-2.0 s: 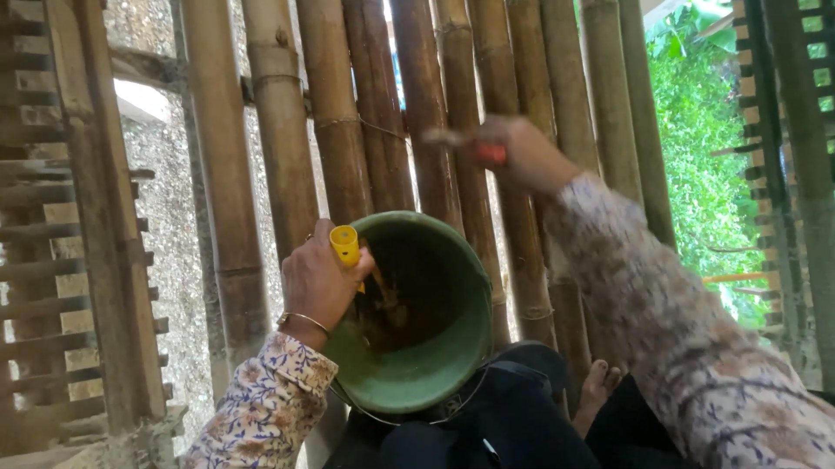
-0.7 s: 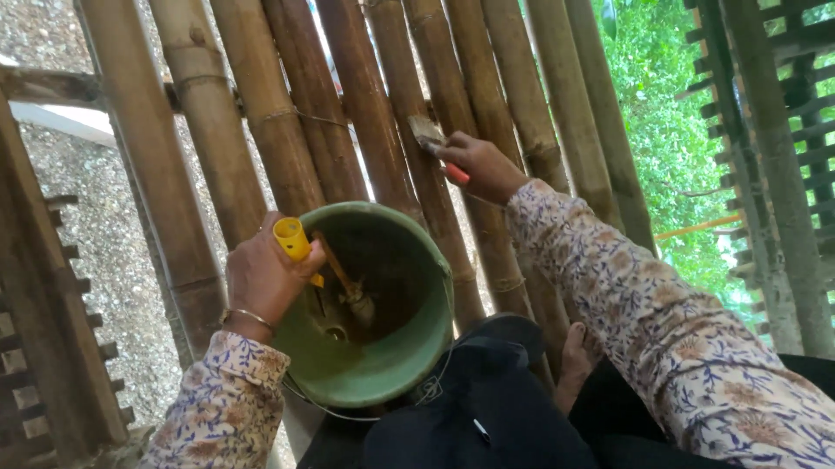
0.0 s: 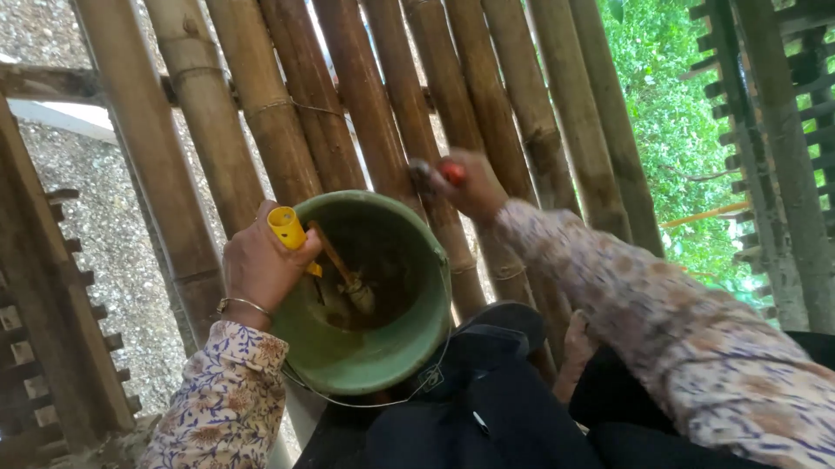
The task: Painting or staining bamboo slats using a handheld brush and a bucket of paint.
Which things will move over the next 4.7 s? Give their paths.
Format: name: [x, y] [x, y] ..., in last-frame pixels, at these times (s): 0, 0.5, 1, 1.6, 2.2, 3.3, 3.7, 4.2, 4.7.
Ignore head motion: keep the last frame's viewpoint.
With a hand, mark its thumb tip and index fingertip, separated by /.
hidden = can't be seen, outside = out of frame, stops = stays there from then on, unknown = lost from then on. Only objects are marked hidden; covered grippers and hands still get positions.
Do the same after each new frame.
red-handled paintbrush: [434, 173] [469, 247] [492, 253] [498, 253] [482, 171] [452, 174] [466, 191] [453, 131] [448, 108]
right hand: [427, 176]/[434, 178] [471, 254]/[467, 249] [497, 262]/[517, 277] [513, 268]/[508, 265] [483, 185]/[484, 177] [448, 177]/[447, 173] [464, 194]/[463, 194] [456, 152]/[458, 145] [452, 136]/[451, 121]

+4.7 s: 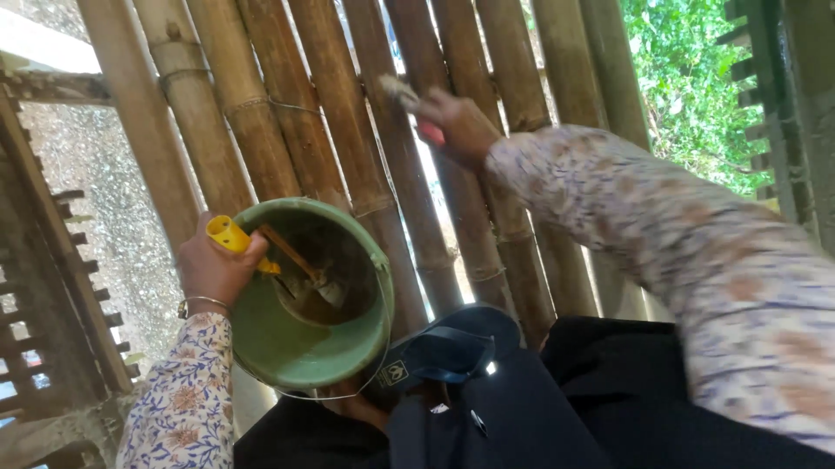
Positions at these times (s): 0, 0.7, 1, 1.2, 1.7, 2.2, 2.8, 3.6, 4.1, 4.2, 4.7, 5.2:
green plastic bucket: [305, 293] [309, 294] [308, 293] [310, 293] [309, 293] [307, 297] [310, 296] [309, 292] [309, 291] [308, 290] [345, 279] [353, 242]
red-handled paintbrush: [411, 107] [436, 170] [363, 56] [369, 85] [364, 113] [320, 70] [311, 148] [404, 242] [434, 255] [426, 215] [378, 299] [453, 95]
yellow-handled paint roller: [239, 244] [243, 243] [241, 244] [243, 244] [239, 244] [236, 246] [240, 245] [240, 242] [238, 242] [234, 246] [261, 248] [267, 233]
left hand: [262, 238]/[226, 235] [261, 235]/[235, 238] [260, 235]/[232, 238] [262, 235]/[233, 237] [259, 235]/[225, 235] [258, 240]/[225, 238] [259, 238]/[227, 236] [260, 237]/[226, 236] [263, 237]/[224, 236] [261, 240]/[226, 237] [285, 243]/[257, 239] [279, 222]/[270, 239]
right hand: [418, 136]/[412, 121] [430, 164]/[442, 178] [349, 42]/[364, 61] [356, 76]/[371, 95] [370, 142]/[374, 132] [328, 101]/[330, 88] [307, 165]/[320, 166] [422, 263]/[414, 257] [440, 270]/[424, 258] [427, 233]/[424, 225] [383, 305]/[386, 295] [457, 57]/[453, 67]

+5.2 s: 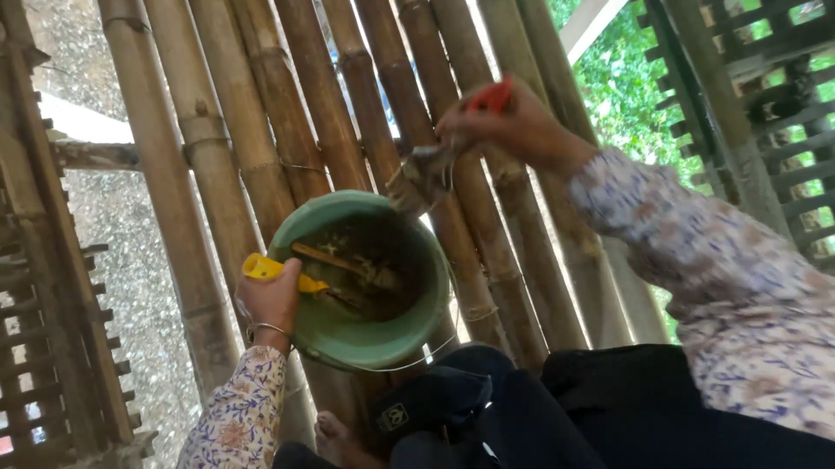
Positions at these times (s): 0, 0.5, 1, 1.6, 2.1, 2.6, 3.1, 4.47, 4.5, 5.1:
green plastic bucket: [359, 280] [355, 285] [353, 290] [357, 284] [359, 280] [359, 276] [350, 274] [345, 276] stops
red-handled paintbrush: [444, 151] [439, 157] [416, 182] [479, 191] [482, 225] [484, 248] [508, 277] [471, 311] [466, 304] [460, 239]
yellow-handled paint roller: [282, 274] [280, 284] [281, 290] [288, 295] [291, 292] [291, 290] [286, 288] stops
left hand: [292, 264]/[284, 279] [301, 271]/[279, 283] [297, 277]/[281, 289] [302, 282]/[287, 292] [306, 278]/[291, 287] [306, 276]/[290, 286] [299, 276]/[282, 284] stops
right hand: [445, 124]/[443, 131] [460, 178]/[452, 174] [408, 203]/[412, 205] [478, 195]/[485, 198] [482, 235]/[486, 233] [493, 267]/[484, 259] [503, 281]/[510, 283] [485, 325]/[491, 327] [486, 323]/[491, 326] [456, 236]/[457, 238]

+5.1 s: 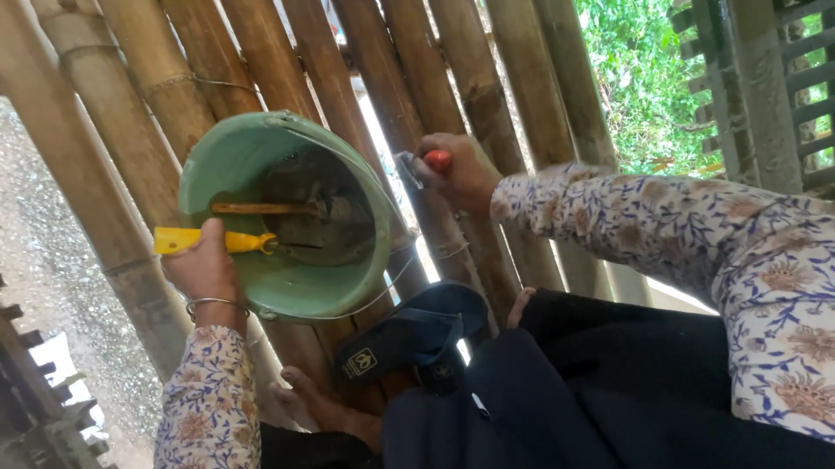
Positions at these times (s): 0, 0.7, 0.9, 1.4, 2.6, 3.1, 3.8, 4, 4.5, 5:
green plastic bucket: [284, 215] [290, 213] [292, 213] [298, 215] [310, 221] [339, 214] [371, 198] stops
red-handled paintbrush: [420, 167] [468, 246] [464, 224] [461, 206] [411, 146] [474, 99] [473, 125] [464, 28] [454, 29] outside
yellow-handled paint roller: [211, 241] [215, 241] [216, 239] [216, 228] [224, 224] [246, 208] [279, 186] stops
left hand: [226, 222]/[209, 231] [230, 221]/[212, 227] [232, 221]/[213, 224] [225, 211]/[215, 214] [245, 212]/[221, 221] [273, 197]/[236, 193] [301, 177]/[271, 175] [303, 177]/[273, 175] [295, 176]/[268, 174] [297, 172]/[269, 176]
right hand: [415, 164]/[416, 166] [490, 271]/[480, 254] [495, 241]/[476, 236] [483, 219]/[463, 220] [444, 169]/[431, 167] [474, 137]/[473, 126] [467, 140]/[472, 136] [457, 38]/[456, 31] [450, 75]/[447, 77] outside/[469, 11]

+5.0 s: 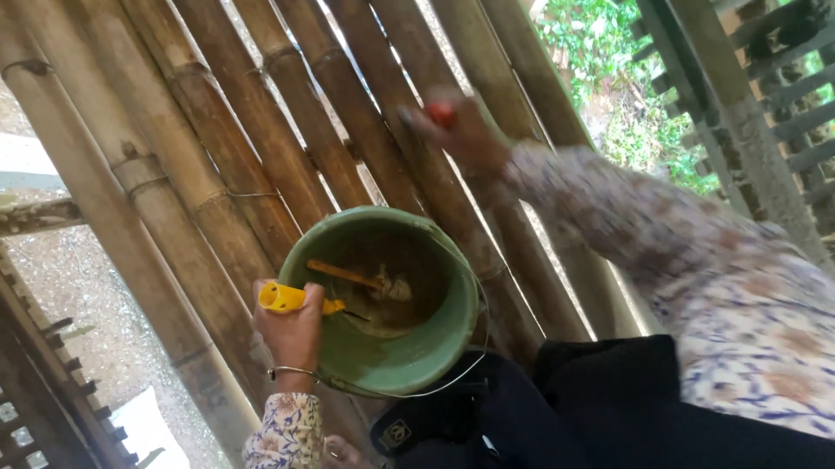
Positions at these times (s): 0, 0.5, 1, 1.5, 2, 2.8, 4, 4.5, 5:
green plastic bucket: [378, 301] [375, 303] [377, 303] [377, 303] [376, 303] [379, 302] [360, 305] stops
red-handled paintbrush: [424, 117] [458, 214] [458, 149] [454, 110] [446, 133] [479, 169] [469, 190] [460, 196] [470, 243]
yellow-handled paint roller: [296, 301] [292, 303] [295, 300] [296, 300] [295, 300] [298, 299] [283, 307] stops
left hand: [310, 288]/[286, 295] [305, 288]/[284, 296] [309, 288]/[283, 291] [311, 287]/[284, 294] [311, 287]/[283, 293] [312, 286]/[286, 291] [299, 297]/[279, 295] stops
right hand: [404, 112]/[442, 132] [450, 209]/[484, 215] [447, 147]/[462, 156] [442, 112]/[446, 119] [444, 135]/[456, 141] [501, 172]/[492, 167] [496, 214]/[504, 211] [479, 214]/[494, 226] [477, 260]/[502, 268]

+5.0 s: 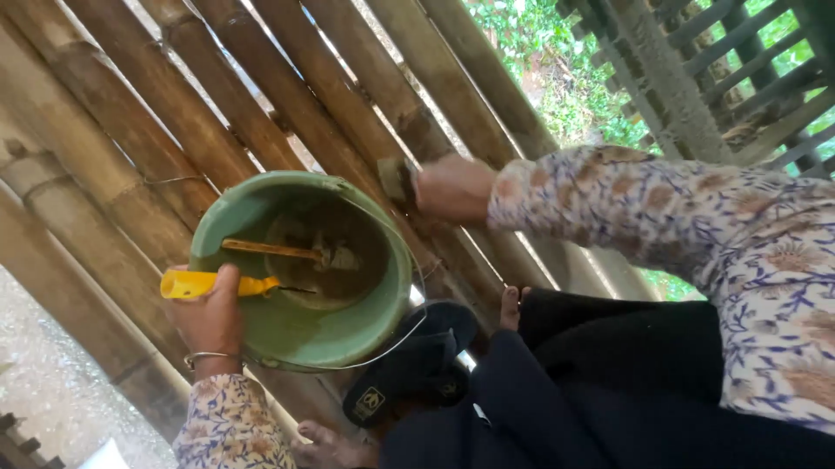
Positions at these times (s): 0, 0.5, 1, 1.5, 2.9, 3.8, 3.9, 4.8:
green plastic bucket: [301, 270] [301, 269] [300, 270] [302, 267] [302, 268] [319, 271] [323, 259] [303, 255]
red-handled paintbrush: [407, 185] [404, 160] [431, 188] [458, 228] [396, 159] [405, 88] [406, 118] [333, 210]
yellow-handled paint roller: [215, 284] [215, 284] [216, 285] [216, 282] [215, 284] [219, 260] [226, 240] [217, 232]
left hand: [232, 272]/[210, 272] [231, 271]/[210, 272] [234, 268]/[207, 269] [233, 266]/[208, 267] [232, 270]/[211, 271] [242, 254]/[214, 252] [248, 234]/[222, 232] [232, 231]/[209, 225]
right hand: [417, 202]/[442, 206] [437, 178]/[453, 174] [447, 214]/[456, 214] [481, 230]/[487, 225] [433, 173]/[422, 167] [417, 102]/[425, 111] [436, 124]/[433, 130] [369, 237]/[388, 229]

